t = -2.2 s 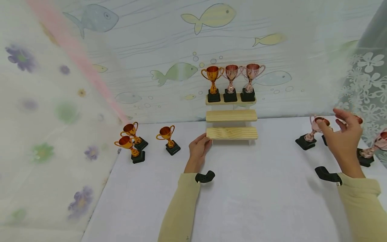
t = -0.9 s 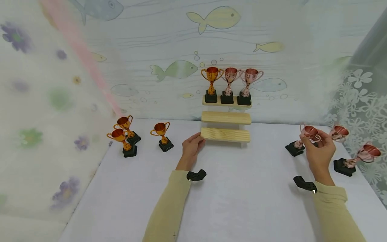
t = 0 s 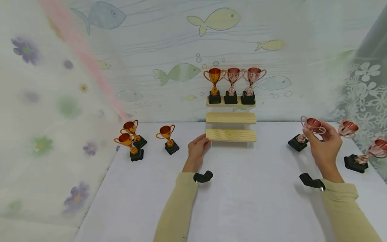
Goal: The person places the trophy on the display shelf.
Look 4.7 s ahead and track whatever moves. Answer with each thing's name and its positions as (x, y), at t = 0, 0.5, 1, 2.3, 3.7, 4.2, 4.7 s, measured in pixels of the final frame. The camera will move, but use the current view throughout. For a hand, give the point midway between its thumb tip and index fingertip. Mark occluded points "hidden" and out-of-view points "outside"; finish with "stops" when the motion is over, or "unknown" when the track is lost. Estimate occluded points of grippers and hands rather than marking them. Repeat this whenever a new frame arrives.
rose-gold trophy with black base: (305, 134) (296, 131) (283, 125) (246, 111) (216, 106) stops
right hand: (309, 125) (299, 121) (286, 115) (248, 100) (215, 95) stops

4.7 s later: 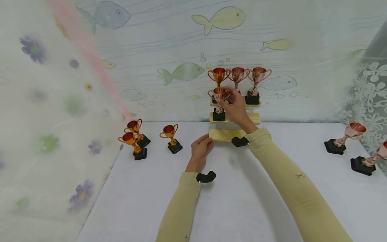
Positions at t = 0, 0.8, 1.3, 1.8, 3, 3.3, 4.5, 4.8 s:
rose-gold trophy with black base: (345, 138) (345, 138) (345, 138) (345, 138) (345, 138) (345, 139) (333, 136) (324, 134)
right hand: (218, 94) (231, 104) (269, 112) (328, 114) (354, 124) (350, 126) (336, 124) (326, 122)

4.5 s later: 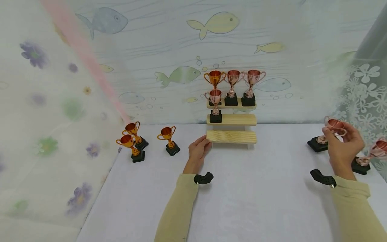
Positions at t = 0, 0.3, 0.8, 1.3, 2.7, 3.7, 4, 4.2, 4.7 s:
rose-gold trophy with black base: (326, 136) (317, 133) (305, 129) (289, 124) (252, 111) (234, 107) stops
right hand: (329, 124) (320, 123) (308, 118) (293, 114) (254, 100) (234, 96) (234, 96) (234, 96) (244, 101)

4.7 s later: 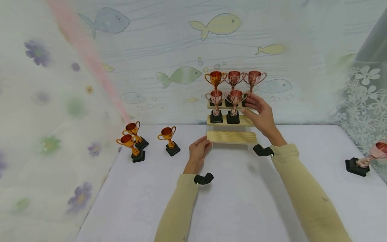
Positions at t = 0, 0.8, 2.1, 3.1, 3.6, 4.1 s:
rose-gold trophy with black base: (369, 159) (369, 159) (368, 159) (363, 156) (349, 151) (329, 146)
right hand: (245, 102) (330, 105) (383, 143) (374, 146) (357, 138) (336, 134)

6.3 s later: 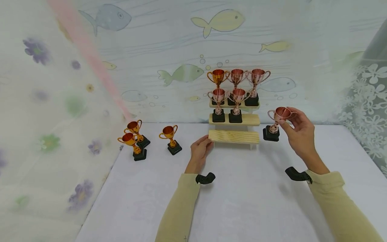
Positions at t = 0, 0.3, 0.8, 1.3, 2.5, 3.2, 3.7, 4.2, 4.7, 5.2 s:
rose-gold trophy with black base: (276, 124) (272, 118) (261, 110) (256, 109) stops
left hand: (208, 137) (208, 137) (208, 137) (208, 137) (208, 137) (208, 138) (208, 142) (202, 152) (177, 160) (163, 148)
right hand: (280, 114) (276, 107) (265, 100) (257, 97) (256, 96) (259, 97) (268, 112) (264, 137) (257, 140) (256, 140)

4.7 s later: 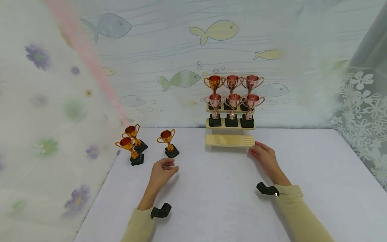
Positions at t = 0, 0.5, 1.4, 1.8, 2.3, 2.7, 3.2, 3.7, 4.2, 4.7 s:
gold trophy with black base: (169, 145) (169, 145) (169, 145) (169, 145) (169, 144) (170, 144) (174, 140) (192, 139) (221, 140) (232, 136)
left hand: (175, 164) (161, 152) (162, 136) (163, 135) (166, 136) (166, 135) (171, 132) (189, 130) (220, 131) (232, 127)

